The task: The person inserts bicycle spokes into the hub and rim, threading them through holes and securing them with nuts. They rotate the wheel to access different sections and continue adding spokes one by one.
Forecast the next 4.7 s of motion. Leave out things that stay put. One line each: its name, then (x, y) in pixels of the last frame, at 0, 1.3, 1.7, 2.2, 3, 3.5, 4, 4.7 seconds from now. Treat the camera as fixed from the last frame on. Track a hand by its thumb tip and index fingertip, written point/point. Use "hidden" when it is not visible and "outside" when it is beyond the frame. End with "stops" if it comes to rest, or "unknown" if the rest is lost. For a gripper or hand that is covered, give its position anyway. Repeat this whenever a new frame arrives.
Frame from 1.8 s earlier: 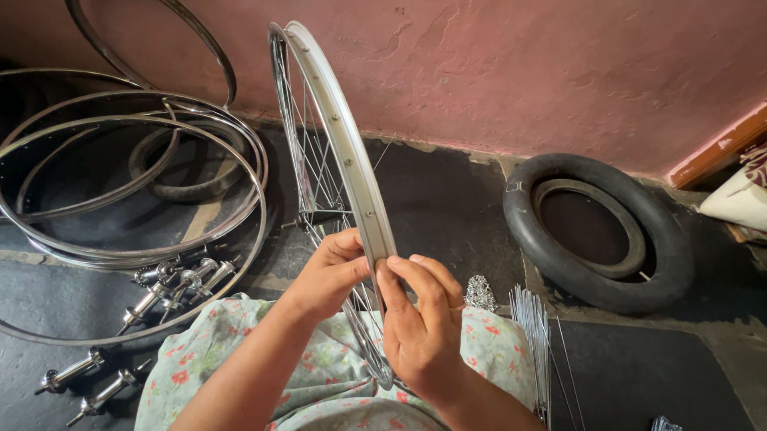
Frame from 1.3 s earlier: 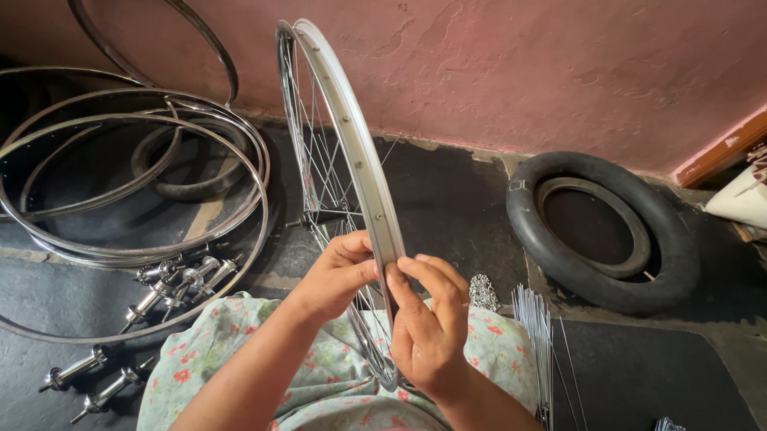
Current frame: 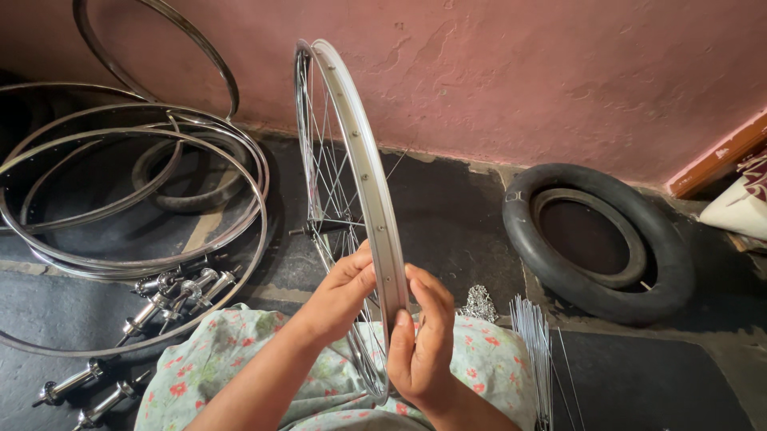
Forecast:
left hand: (380, 270)/(400, 275) (379, 273)/(386, 279) (386, 266)/(386, 274) (369, 272)/(381, 253) (370, 282)/(385, 262) (371, 280)/(391, 261) (372, 279)/(394, 269) (374, 287)/(392, 272)
right hand: (407, 314)/(420, 281) (408, 306)/(399, 279) (415, 303)/(406, 268) (406, 312)/(406, 272) (395, 317)/(409, 264) (394, 317)/(411, 266) (394, 318)/(409, 271) (395, 324)/(411, 276)

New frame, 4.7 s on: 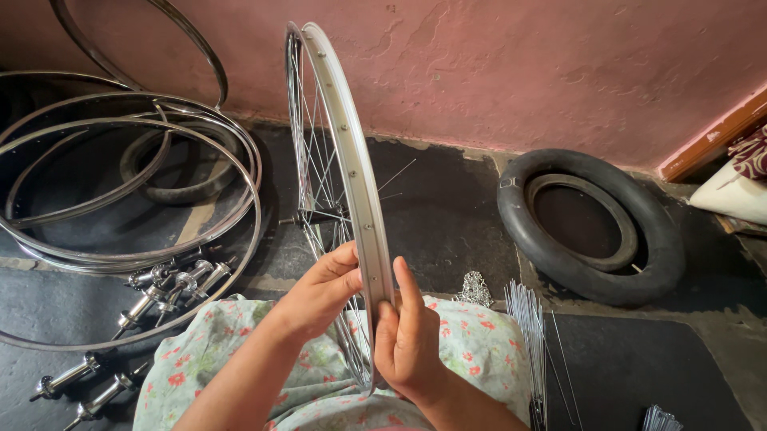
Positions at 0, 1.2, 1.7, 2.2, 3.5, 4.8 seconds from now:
silver spoked bicycle wheel: (339, 206) (323, 202) (273, 185) (280, 181) (291, 183) (302, 185)
thin metal spoke: hidden hidden (384, 191) (389, 171) (293, 158) hidden
left hand: (368, 273)/(386, 257) (333, 271)/(357, 251) (225, 273)/(229, 207) (203, 268)/(220, 204) (250, 316)/(248, 279) (310, 275)/(312, 253)
right hand: (390, 308)/(405, 260) (360, 306)/(372, 262) (355, 258)/(362, 233) (375, 173)/(371, 162) (307, 170)/(299, 161) (474, 288)/(485, 277)

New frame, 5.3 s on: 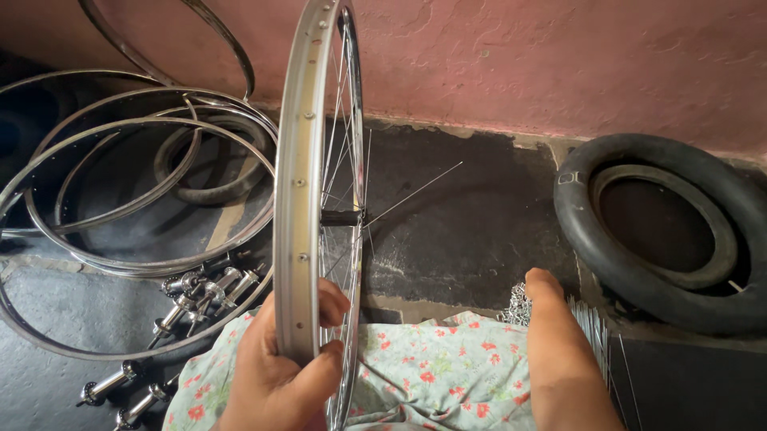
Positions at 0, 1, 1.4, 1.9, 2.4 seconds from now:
silver spoked bicycle wheel: (319, 215) (355, 245) (360, 238) (358, 236) (367, 245)
left hand: (333, 353)/(334, 321) (379, 339)/(410, 315) (402, 316)/(413, 320) (384, 335)/(391, 330) (408, 360)/(412, 356)
right hand: (531, 289)/(530, 280) outside outside outside outside

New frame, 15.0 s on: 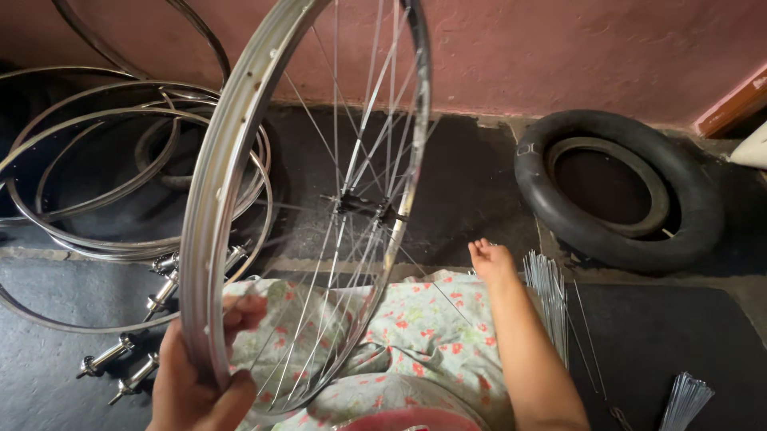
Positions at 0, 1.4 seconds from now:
right hand: (480, 236)/(480, 228) (384, 355)/(387, 348)

